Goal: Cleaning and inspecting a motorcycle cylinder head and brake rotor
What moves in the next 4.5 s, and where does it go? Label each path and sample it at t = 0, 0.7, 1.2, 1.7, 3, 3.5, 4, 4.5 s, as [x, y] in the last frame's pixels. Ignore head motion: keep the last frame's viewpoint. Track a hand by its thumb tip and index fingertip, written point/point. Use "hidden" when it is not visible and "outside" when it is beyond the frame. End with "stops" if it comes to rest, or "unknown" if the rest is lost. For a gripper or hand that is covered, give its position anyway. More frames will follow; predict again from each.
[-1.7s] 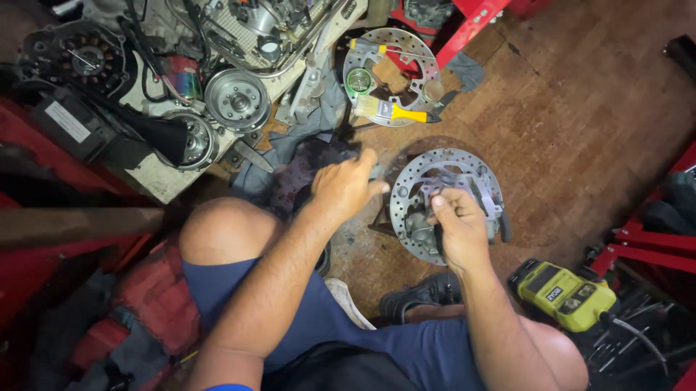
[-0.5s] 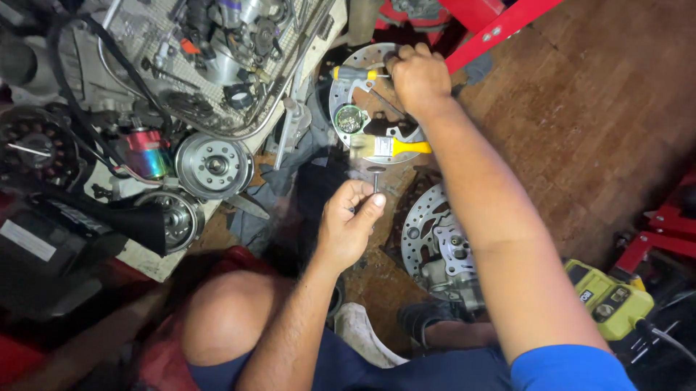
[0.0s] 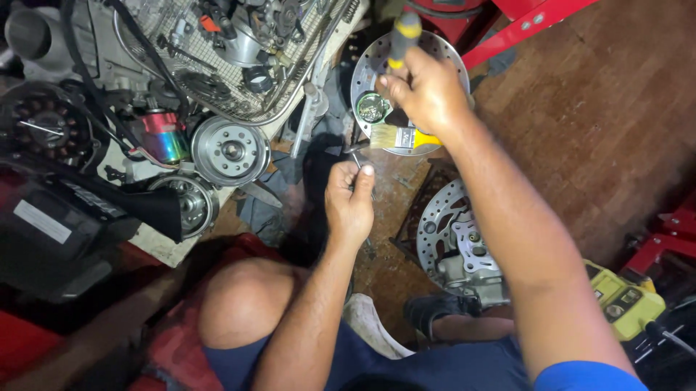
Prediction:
metal engine valve: [356, 160] [337, 115] [338, 113] [340, 114] [452, 370] outside outside outside
yellow and grey screwdriver: [398, 54] [432, 106] [436, 99] [440, 101] outside outside stops
short grey rubber hose: hidden [360, 190] [361, 188] [360, 191] outside outside outside outside
left hand: [366, 169]/[363, 171] [343, 122]/[348, 121] [345, 118]/[350, 114] [346, 120]/[351, 114] [460, 371]/[460, 365] outside outside outside
right hand: [386, 81]/[400, 82] [394, 101]/[397, 107] [396, 99]/[398, 101] [399, 100]/[404, 100] outside outside stops

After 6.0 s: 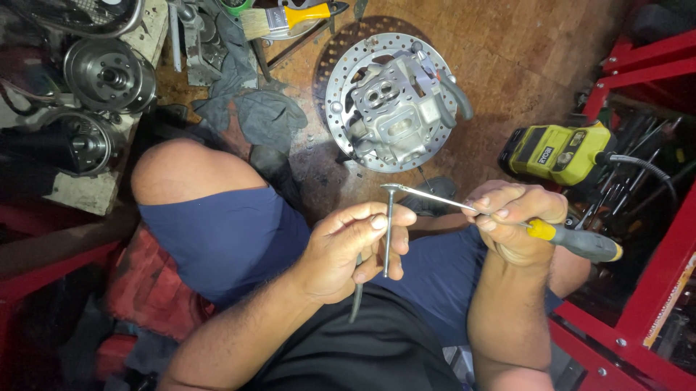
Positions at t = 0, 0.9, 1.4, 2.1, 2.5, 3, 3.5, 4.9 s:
metal engine valve: [389, 230] [393, 231] [393, 231] [395, 230] [399, 234] [399, 235] [399, 235] [283, 123]
yellow and grey screwdriver: [527, 226] [530, 228] [530, 228] [534, 230] [529, 232] [531, 233] [534, 232] [269, 6]
short grey rubber hose: [358, 298] [362, 300] [363, 300] [362, 298] [365, 301] [365, 303] [364, 302] [277, 176]
left hand: [383, 223]/[411, 215] [387, 224]/[414, 219] [387, 225]/[413, 221] [396, 226]/[405, 225] [402, 232]/[408, 232] [404, 230]/[410, 228] [402, 231]/[410, 227] [282, 120]/[289, 119]
right hand: [478, 227]/[499, 223] [480, 228]/[505, 226] [483, 227]/[507, 226] [486, 229]/[511, 225] [483, 232]/[505, 227] [483, 231]/[508, 229] [490, 231]/[513, 231] [251, 3]/[255, 2]

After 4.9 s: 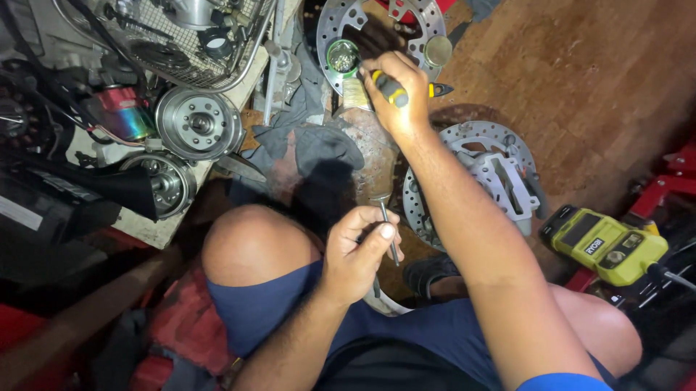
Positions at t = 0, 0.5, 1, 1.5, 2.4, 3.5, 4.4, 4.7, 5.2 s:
metal engine valve: [388, 228] [384, 226] [384, 226] [414, 252] [487, 333] [489, 339] [491, 342] stops
yellow and grey screwdriver: [381, 80] [407, 70] [420, 64] [622, 251] [636, 384] [627, 380] [626, 383] [628, 383] [640, 385]
short grey rubber hose: [376, 286] [372, 285] hidden hidden [461, 387] outside outside stops
left hand: [390, 228]/[393, 222] [387, 226]/[390, 220] [386, 225]/[389, 219] [422, 254]/[411, 257] [501, 338]/[480, 329] [500, 343]/[482, 335] [502, 341]/[487, 344] stops
right hand: [362, 72]/[369, 75] [376, 60]/[385, 58] [385, 55]/[391, 54] [563, 235]/[590, 238] [581, 363]/[608, 366] [578, 363]/[600, 364] [579, 368]/[601, 371] [582, 370]/[605, 371] [596, 373]/[622, 375]

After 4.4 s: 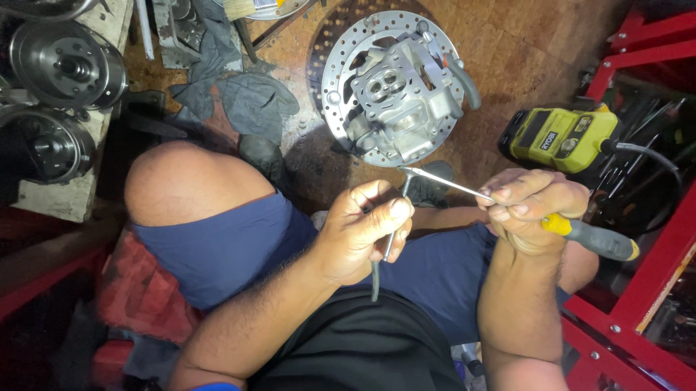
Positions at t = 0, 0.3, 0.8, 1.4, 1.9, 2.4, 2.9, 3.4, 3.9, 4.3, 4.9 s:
metal engine valve: [397, 212] [399, 213] [401, 213] [398, 212] [401, 214] [400, 216] [394, 196] [299, 161] [296, 152] [295, 151] [301, 155]
yellow and grey screwdriver: [542, 219] [543, 218] [553, 215] [557, 213] [562, 217] [565, 217] [560, 137] outside outside outside outside
short grey rubber hose: [376, 280] [376, 281] [377, 281] [375, 277] [376, 279] [375, 280] [363, 273] [288, 226] [285, 217] [283, 216] [302, 233]
left hand: [404, 205]/[396, 217] [405, 207]/[401, 217] [407, 206]/[397, 218] [408, 210]/[392, 214] [411, 210]/[394, 223] [409, 210]/[407, 223] [394, 199]/[403, 211] [300, 167]/[312, 164] [297, 161]/[306, 162] [295, 159]/[305, 160] [304, 161]/[313, 150]
right hand: [496, 220]/[517, 216] [499, 220]/[520, 215] [511, 217]/[536, 212] [511, 218]/[535, 211] [527, 228]/[536, 218] [529, 229]/[541, 218] [504, 130]/[536, 130] outside outside outside outside

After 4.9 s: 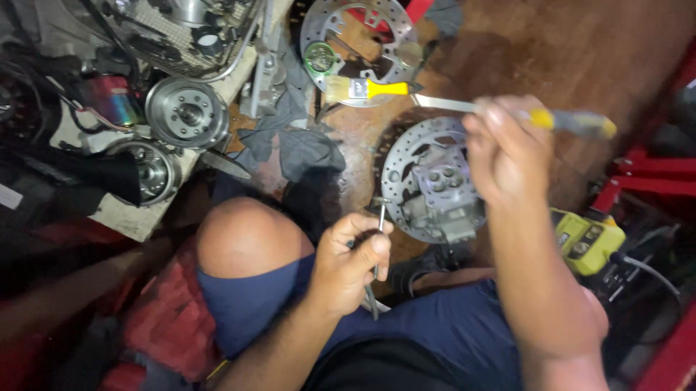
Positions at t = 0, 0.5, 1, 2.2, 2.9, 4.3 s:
metal engine valve: [381, 230] [437, 280] [448, 280] [446, 286] [445, 288] [378, 244]
yellow and grey screwdriver: [529, 116] [599, 288] [596, 298] [591, 306] [586, 306] [345, 18]
short grey rubber hose: [371, 300] [415, 341] [422, 344] [422, 351] [423, 355] [373, 307]
left hand: [385, 238]/[389, 227] [446, 284]/[442, 277] [456, 288]/[450, 281] [453, 287]/[455, 283] [450, 284]/[457, 285] [381, 246]/[387, 242]
right hand: [487, 107]/[502, 101] [552, 288]/[575, 282] [549, 294]/[572, 293] [545, 304]/[570, 303] [545, 308]/[568, 305] [348, 48]/[350, 40]

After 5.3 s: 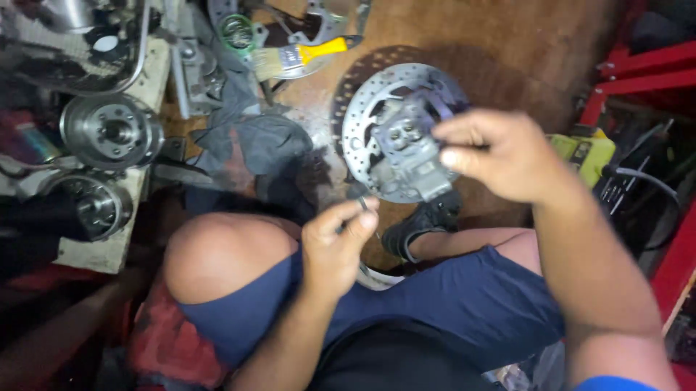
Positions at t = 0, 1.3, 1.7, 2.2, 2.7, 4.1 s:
metal engine valve: [365, 207] [402, 124] [412, 123] [411, 123] [410, 117] hidden
left hand: [375, 215]/[373, 203] [404, 119]/[409, 128] [412, 118]/[416, 120] [414, 122]/[415, 130] [414, 132]/[413, 131] [463, 183]/[464, 143]
right hand: [443, 156]/[434, 127] [487, 103]/[496, 86] [464, 100]/[474, 88] [451, 94]/[454, 84] [442, 107]/[416, 104] [470, 221]/[468, 198]

